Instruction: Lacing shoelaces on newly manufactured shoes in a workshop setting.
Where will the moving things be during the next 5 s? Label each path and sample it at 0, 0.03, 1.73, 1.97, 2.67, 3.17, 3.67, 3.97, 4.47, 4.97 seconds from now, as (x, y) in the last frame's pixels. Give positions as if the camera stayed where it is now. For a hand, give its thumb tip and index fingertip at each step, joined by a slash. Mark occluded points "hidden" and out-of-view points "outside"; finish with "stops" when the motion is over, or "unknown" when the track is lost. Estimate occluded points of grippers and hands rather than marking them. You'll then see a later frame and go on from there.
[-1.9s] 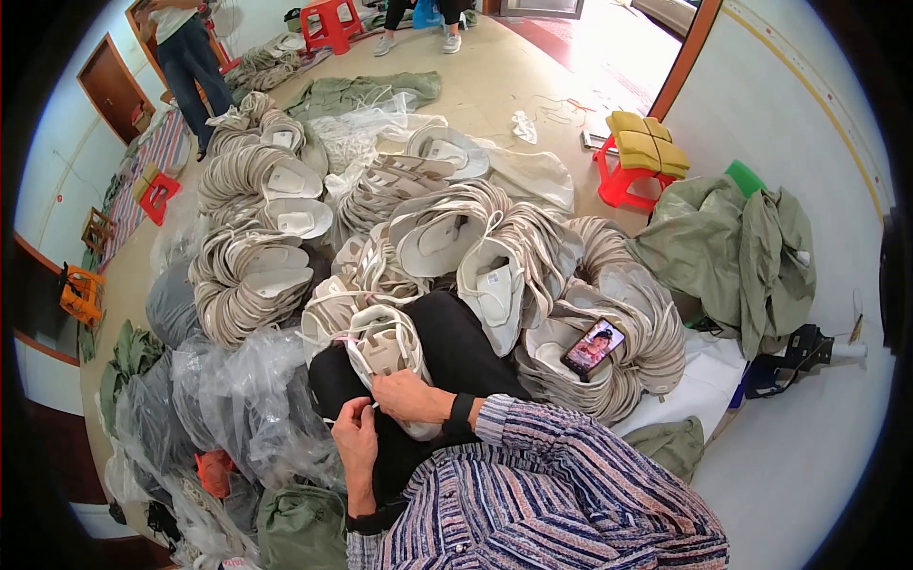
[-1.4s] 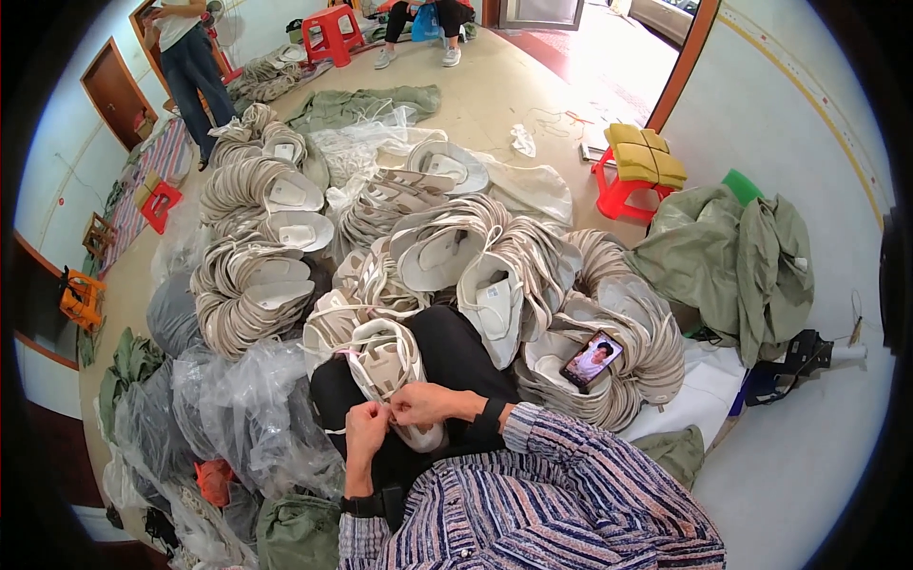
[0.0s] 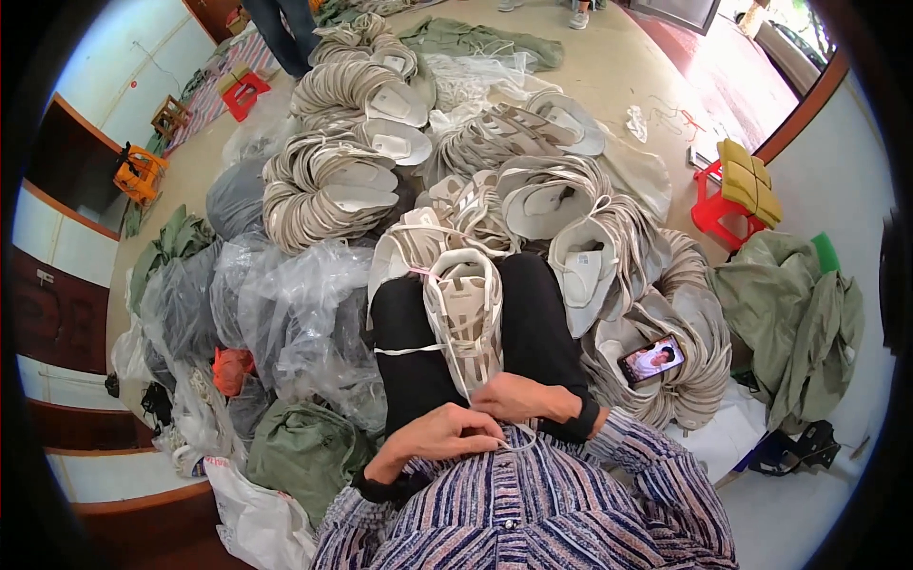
white flat shoelace: (478, 413) (478, 412) (471, 343) (473, 340) (480, 340) (475, 341) (483, 341) (473, 344) (480, 353) (472, 347)
left hand: (494, 440)/(501, 436) (491, 436)/(497, 432) (448, 347)/(447, 340) (443, 337)/(446, 332) (479, 354)/(471, 350) (474, 351)/(470, 349) (486, 349)/(475, 347) (485, 394)/(472, 390) (493, 368)/(487, 375) (486, 388)/(482, 392)
right hand: (475, 402)/(478, 402) (481, 409)/(484, 410) (537, 324)/(536, 310) (497, 343)/(496, 341) (494, 349)/(491, 340) (484, 360)/(483, 352) (487, 390)/(476, 376) (502, 358)/(491, 343) (497, 406)/(495, 397) (496, 359)/(485, 344)

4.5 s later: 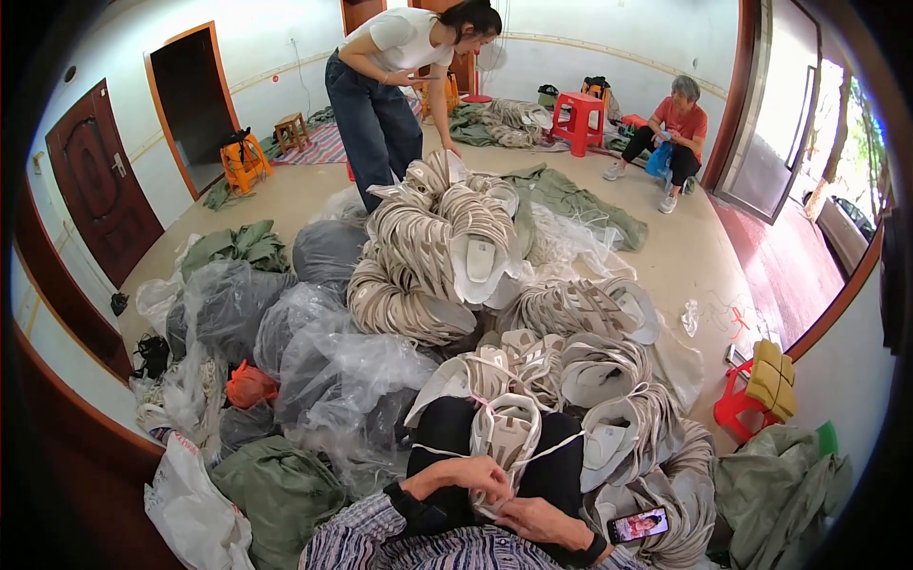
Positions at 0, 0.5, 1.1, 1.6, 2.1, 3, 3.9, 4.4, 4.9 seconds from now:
white flat shoelace: (502, 479) (498, 472) (495, 507) (485, 498) (555, 501) (489, 463) stops
left hand: (510, 493)/(499, 498) (497, 507)/(490, 510) (454, 515)/(459, 525) (381, 476)/(397, 487) (543, 516)/(558, 507) (462, 441)/(471, 428) (480, 469)/(485, 461) (484, 478)/(480, 473) (476, 471)/(483, 464)
right hand: (501, 523)/(500, 516) (514, 487)/(510, 473) (518, 523)/(513, 529) (542, 518)/(532, 524) (500, 517)/(502, 488) (504, 476)/(502, 474) (497, 472)/(499, 466) (493, 479)/(493, 471) (485, 479)/(490, 479)

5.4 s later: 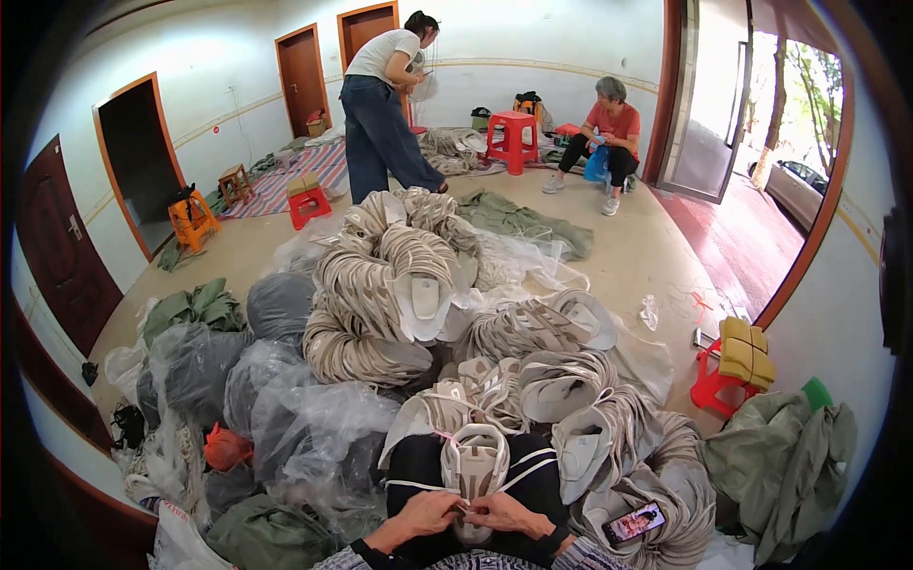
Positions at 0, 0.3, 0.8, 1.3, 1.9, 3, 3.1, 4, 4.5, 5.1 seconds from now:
white flat shoelace: (468, 503) (470, 506) (470, 508) (469, 507) (472, 507) (476, 509) (477, 508) (484, 511) stops
left hand: (457, 513)/(458, 505) (459, 510)/(459, 505) (454, 506)/(456, 501) (449, 513)/(452, 504) (465, 533)/(463, 529) (461, 519)/(460, 516) (466, 533)/(466, 528) (463, 518)/(469, 515) (477, 540)/(478, 533) (460, 507)/(460, 506)
right hand: (468, 518)/(474, 513) (473, 517)/(478, 516) (477, 525)/(486, 520) (472, 534)/(483, 530) (473, 539)/(478, 530) (490, 532)/(486, 524) (487, 525)/(485, 511) (505, 522)/(509, 527) (509, 505)/(512, 479) (512, 537)/(530, 541)

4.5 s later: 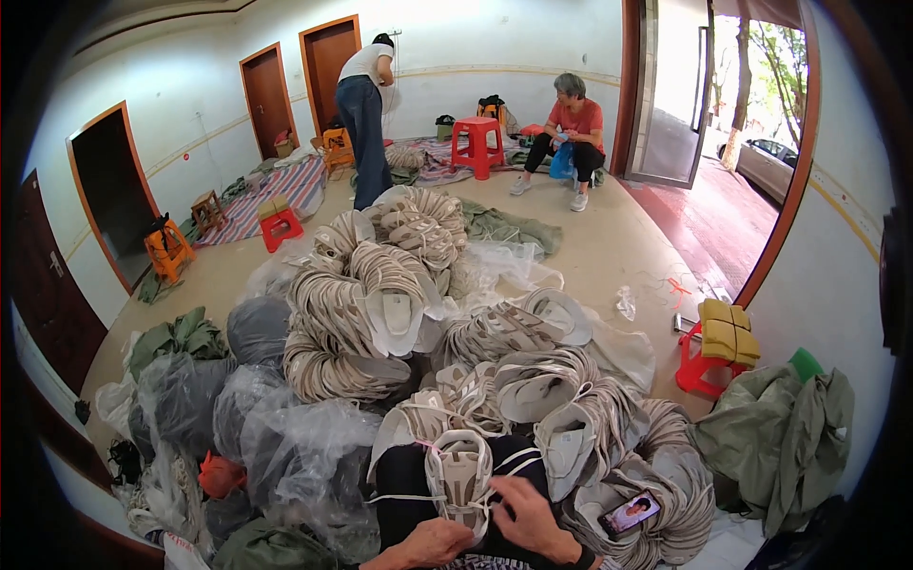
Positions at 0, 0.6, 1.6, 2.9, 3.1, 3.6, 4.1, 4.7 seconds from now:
white flat shoelace: (471, 510) (473, 517) (474, 510) (481, 506) (477, 506) (463, 520) (465, 543) (476, 499)
left hand: (468, 544)/(469, 537) (449, 514)/(449, 513) (453, 505)/(461, 494) (500, 452)/(506, 444) (474, 514)/(476, 521) (447, 519)/(443, 529) (422, 541)/(417, 545) (463, 506)/(458, 503)
right hand: (493, 507)/(492, 482) (494, 539)/(514, 541) (480, 533)/(492, 536) (470, 533)/(468, 533) (471, 538)/(469, 539) (480, 525)/(477, 528) (509, 549)/(518, 547) (476, 519)/(483, 516)

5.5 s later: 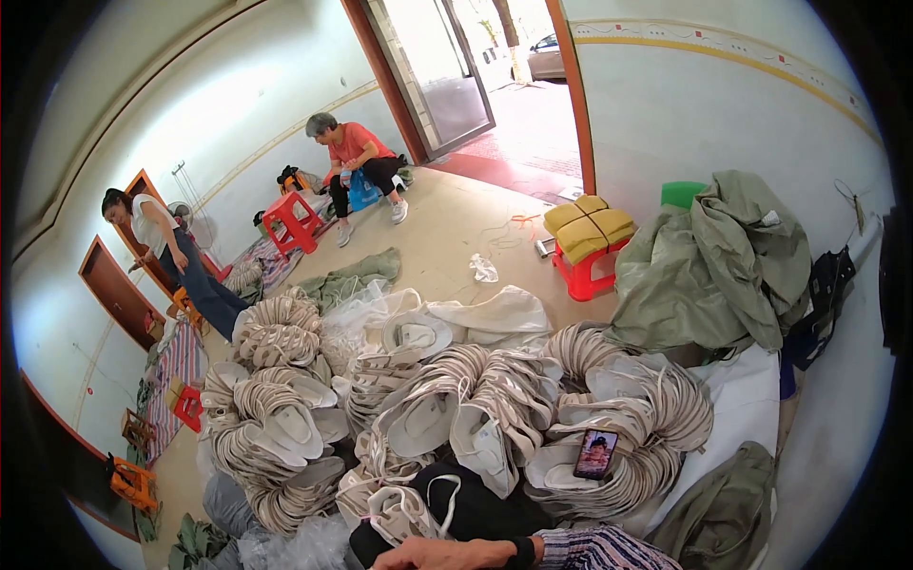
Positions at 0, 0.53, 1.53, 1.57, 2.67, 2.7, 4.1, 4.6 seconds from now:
beige and white sneaker upper: (402, 520) (383, 553) (423, 529) (422, 528) (428, 527) (428, 526) (404, 532) (418, 531)
white flat shoelace: (445, 522) (401, 560) (434, 542) (433, 541) (444, 543) (444, 541) (418, 528) outside
left hand: outside/(367, 568) outside (418, 552)/(411, 547) (418, 553)/(411, 549) (429, 548)/(424, 545) (432, 548)/(424, 543) (429, 534)/(437, 535) outside
right hand: outside (468, 446)/(458, 443) (459, 540)/(458, 536) (458, 539)/(458, 535) (460, 540)/(474, 538) (462, 541)/(476, 538) (431, 527)/(422, 524) (439, 555)/(429, 551)

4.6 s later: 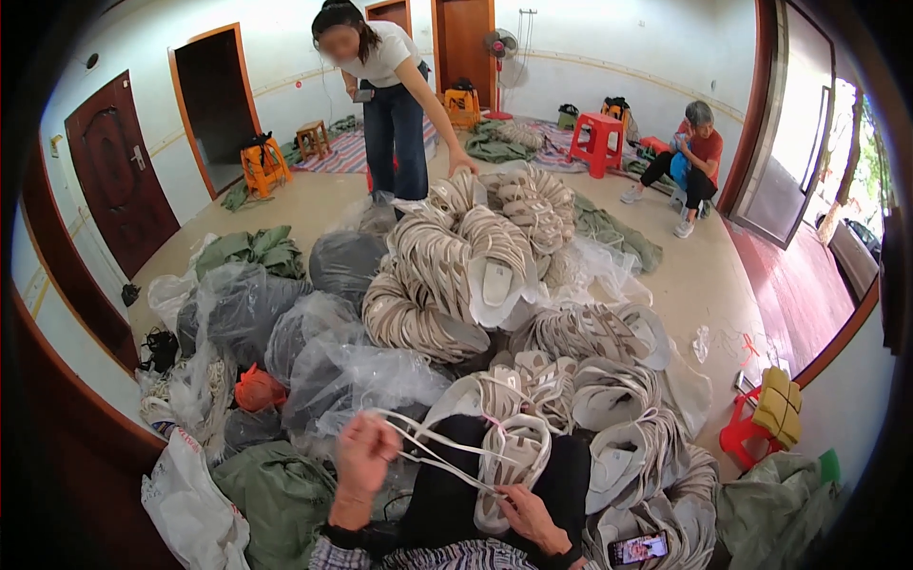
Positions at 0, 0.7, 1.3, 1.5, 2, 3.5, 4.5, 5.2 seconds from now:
left hand: (368, 420)/(380, 428) (471, 464)/(475, 454) (507, 488)/(498, 483) (507, 487)/(500, 482) (504, 484)/(497, 481) (502, 484)/(493, 481) (498, 457)/(492, 441) (488, 474)/(490, 452)
right hand: (502, 503)/(498, 491) (480, 516)/(473, 506) (544, 500)/(539, 494) (547, 497)/(543, 493) (545, 496)/(541, 491) (542, 495)/(538, 490) (544, 492)/(539, 488) (545, 481)/(541, 473)

